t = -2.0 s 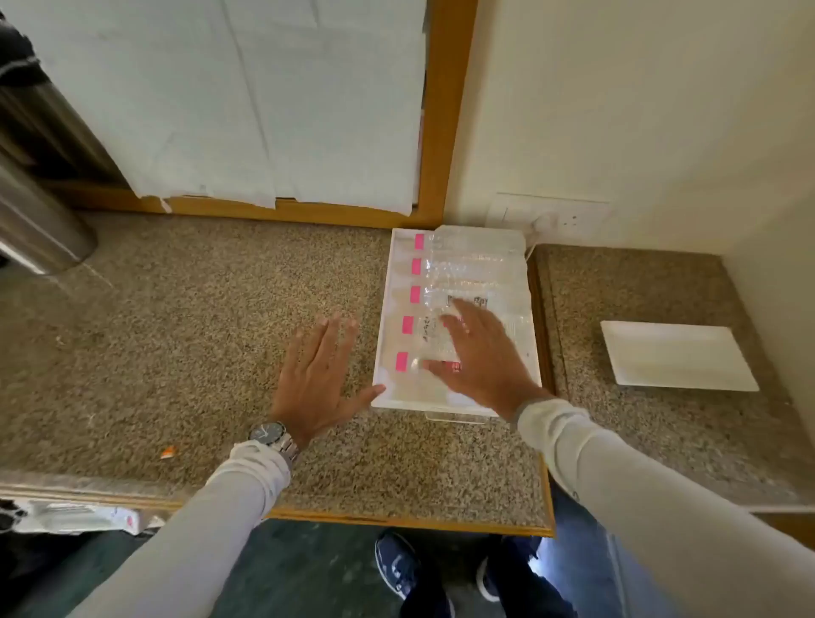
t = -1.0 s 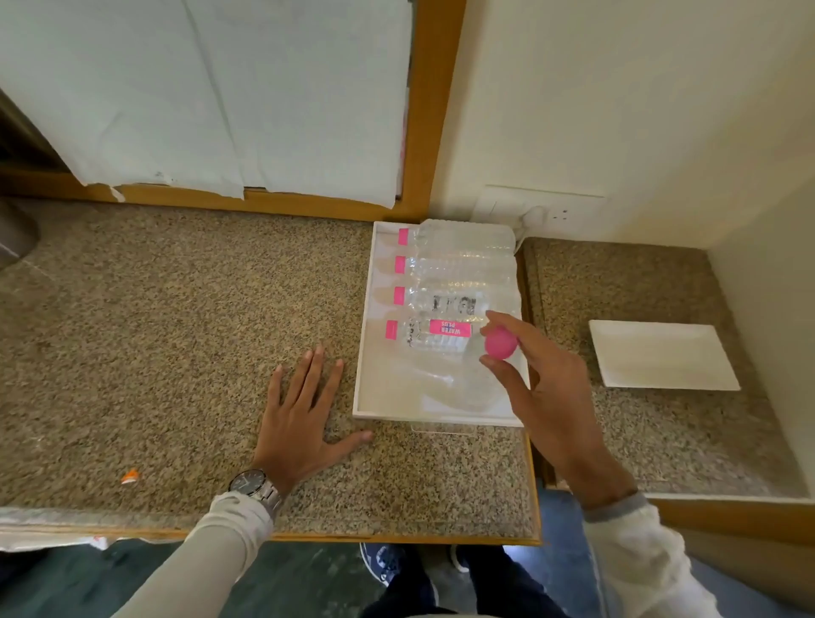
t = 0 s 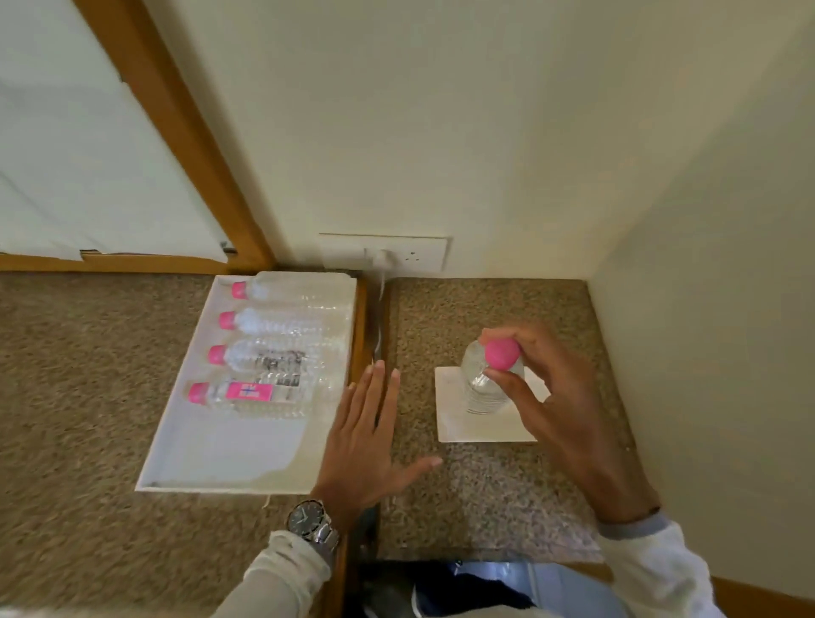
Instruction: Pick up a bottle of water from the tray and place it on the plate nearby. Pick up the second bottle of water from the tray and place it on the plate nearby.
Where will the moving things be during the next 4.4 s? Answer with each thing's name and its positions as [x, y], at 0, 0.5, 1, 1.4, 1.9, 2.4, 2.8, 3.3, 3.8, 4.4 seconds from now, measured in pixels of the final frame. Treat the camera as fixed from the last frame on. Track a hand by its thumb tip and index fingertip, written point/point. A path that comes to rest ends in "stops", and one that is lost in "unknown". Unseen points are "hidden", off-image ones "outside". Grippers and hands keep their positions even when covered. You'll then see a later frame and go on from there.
clear water bottle with pink cap: [489, 373] [491, 387] [494, 390] [493, 388] [500, 384] stops
clear water bottle with pink cap: [255, 394] [255, 394] [255, 394] [255, 394] [255, 394] [255, 394] [258, 396] [225, 406] [290, 363] [594, 294]
left hand: [442, 457]/[395, 373] [469, 456]/[424, 385] [474, 459]/[428, 386] [467, 461]/[423, 380] [367, 447]/[314, 345] [158, 486]/[111, 401] [154, 520]/[132, 441] [154, 520]/[134, 441] [185, 497]/[142, 418] [435, 447]/[380, 358]
right hand: [487, 366]/[485, 336] [492, 385]/[489, 357] [498, 381]/[491, 352] [486, 383]/[496, 340] [349, 357]/[359, 329] [172, 418]/[186, 367] [197, 418]/[203, 390] [204, 402]/[222, 363] [276, 358]/[295, 311] [619, 289]/[647, 256]

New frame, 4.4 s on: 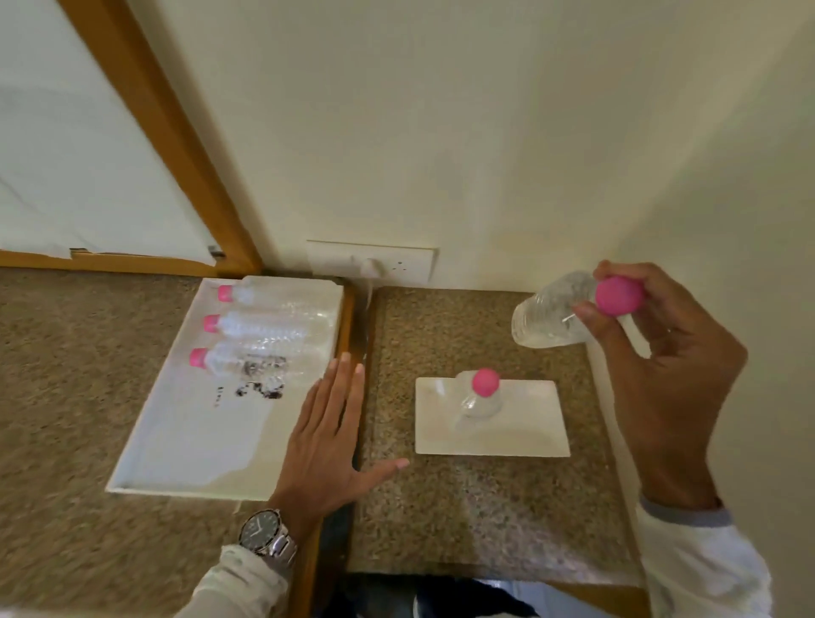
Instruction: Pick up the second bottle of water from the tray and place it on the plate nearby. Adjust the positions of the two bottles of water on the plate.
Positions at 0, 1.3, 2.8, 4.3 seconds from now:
clear water bottle with pink cap: [564, 311] [552, 401] [536, 404] [555, 405]
white rectangular plate: [490, 417] [490, 417] [494, 418] [517, 415]
left hand: [408, 458]/[357, 367] [456, 468]/[411, 396] [427, 413]/[427, 393] [497, 435]/[486, 393]
right hand: [584, 307]/[613, 275] [546, 401]/[557, 374] [559, 435]/[557, 430] [530, 428]/[547, 388]

